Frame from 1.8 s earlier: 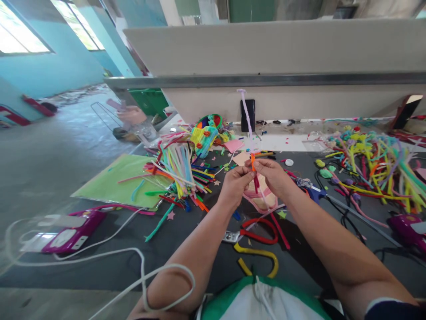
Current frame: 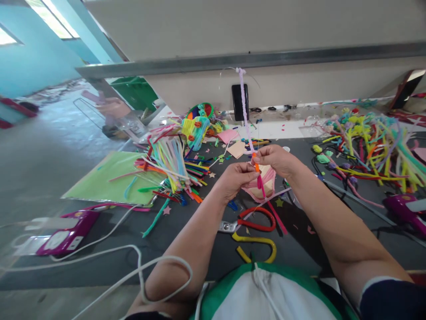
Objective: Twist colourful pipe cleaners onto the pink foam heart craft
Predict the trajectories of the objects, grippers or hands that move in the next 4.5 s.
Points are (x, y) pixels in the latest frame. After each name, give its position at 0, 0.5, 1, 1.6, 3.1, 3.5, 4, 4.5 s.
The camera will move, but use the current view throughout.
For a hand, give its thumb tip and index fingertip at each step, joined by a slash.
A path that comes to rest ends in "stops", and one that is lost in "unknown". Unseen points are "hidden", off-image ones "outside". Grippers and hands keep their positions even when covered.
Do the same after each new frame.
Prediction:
lavender pipe cleaner stem with orange and pink end: (248, 135) (234, 136) (246, 135) (243, 138) (247, 126) (245, 133) (237, 132) (250, 129)
right hand: (252, 160)/(257, 163) (247, 160)/(249, 164) (253, 160)/(252, 162) (250, 158)/(252, 162) (253, 160)/(252, 162) (249, 162)/(257, 164) (248, 158)/(246, 159) (250, 158)/(256, 160)

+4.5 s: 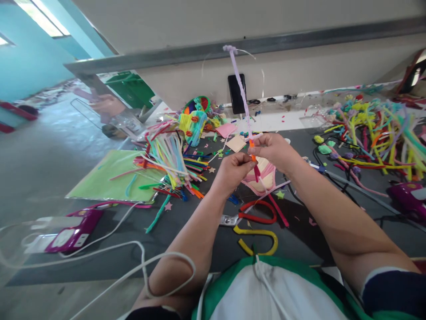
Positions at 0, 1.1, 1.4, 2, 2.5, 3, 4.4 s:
lavender pipe cleaner stem with orange and pink end: (248, 120) (251, 121) (250, 123) (251, 118) (234, 124) (243, 120) (248, 118)

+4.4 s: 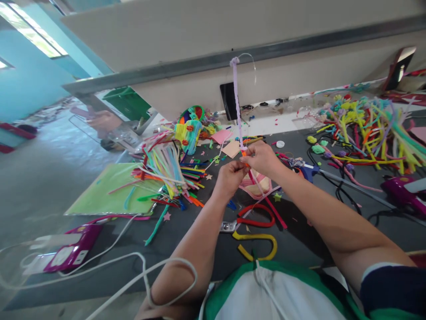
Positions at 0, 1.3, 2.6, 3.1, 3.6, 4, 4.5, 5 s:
lavender pipe cleaner stem with orange and pink end: (240, 125) (234, 135) (239, 136) (243, 132) (237, 135) (224, 122) (218, 136) (277, 152)
left hand: (250, 168)/(247, 173) (251, 169)/(247, 175) (254, 170)/(248, 174) (255, 172)/(251, 174) (253, 170)/(249, 175) (246, 164)/(241, 169) (238, 165)/(234, 169) (275, 198)/(270, 197)
right hand: (243, 158)/(247, 161) (243, 158)/(247, 161) (242, 160)/(247, 162) (244, 159)/(247, 163) (244, 159)/(250, 162) (252, 138)/(250, 135) (257, 162)/(252, 154) (295, 168)/(285, 156)

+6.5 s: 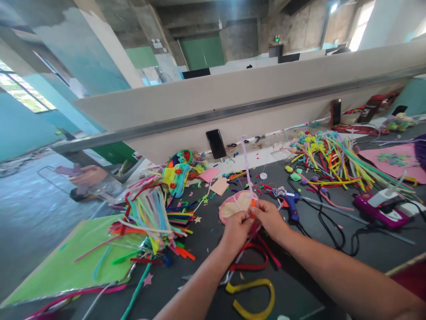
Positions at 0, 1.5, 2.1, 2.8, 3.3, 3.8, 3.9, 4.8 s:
lavender pipe cleaner stem with orange and pink end: (250, 187) (238, 201) (241, 204) stops
left hand: (252, 219)/(251, 225) (244, 208)/(244, 203) (253, 215)/(248, 212) (252, 214)/(248, 213) (248, 212)/(247, 212) (248, 211)/(247, 212) (248, 211)/(247, 212) (252, 220)/(249, 215)
right hand: (250, 208)/(254, 214) (267, 190)/(261, 187) (265, 194)/(260, 189) (259, 201)/(254, 205) (257, 203)/(256, 211) (258, 204)/(258, 213) (257, 204)/(257, 213) (259, 203)/(256, 208)

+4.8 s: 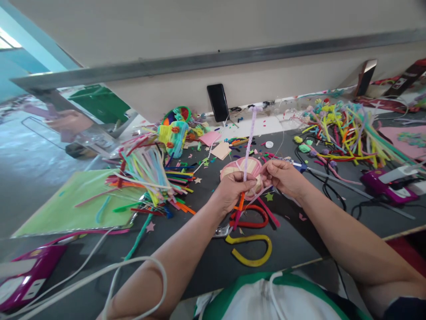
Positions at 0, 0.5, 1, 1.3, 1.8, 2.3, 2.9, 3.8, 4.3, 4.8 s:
right hand: (268, 166)/(263, 172) (268, 166)/(266, 174) (269, 165)/(265, 170) (270, 163)/(267, 169) (270, 164)/(267, 169) (269, 165)/(267, 169) (270, 165)/(268, 163) (264, 174)/(264, 169) stops

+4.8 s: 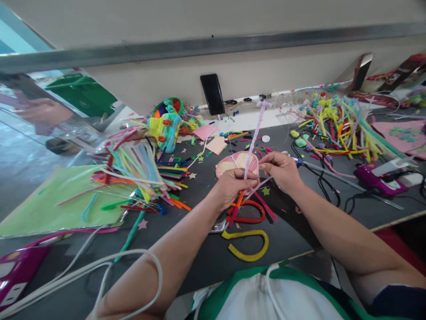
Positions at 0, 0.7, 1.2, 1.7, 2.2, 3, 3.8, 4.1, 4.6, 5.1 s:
lavender pipe cleaner stem with orange and pink end: (248, 164) (238, 163) (243, 159) (247, 158) (253, 163) (252, 162) (251, 162) (251, 161) (255, 156) (251, 160)
left hand: (258, 183)/(257, 177) (251, 171)/(249, 166) (249, 169)/(251, 157) (239, 166)/(237, 159) (246, 174)/(246, 168) (242, 168)/(240, 164) (238, 166)/(237, 163) (238, 165)/(236, 162) (245, 169)/(243, 163) (241, 167)/(239, 164)
right hand: (259, 166)/(260, 164) (261, 160)/(254, 153) (247, 178)/(248, 170) (252, 173)/(251, 170) (250, 178)/(256, 180) (251, 177)/(258, 179) (250, 178)/(257, 180) (250, 178)/(259, 180) (251, 171)/(255, 174) (248, 175)/(255, 179)

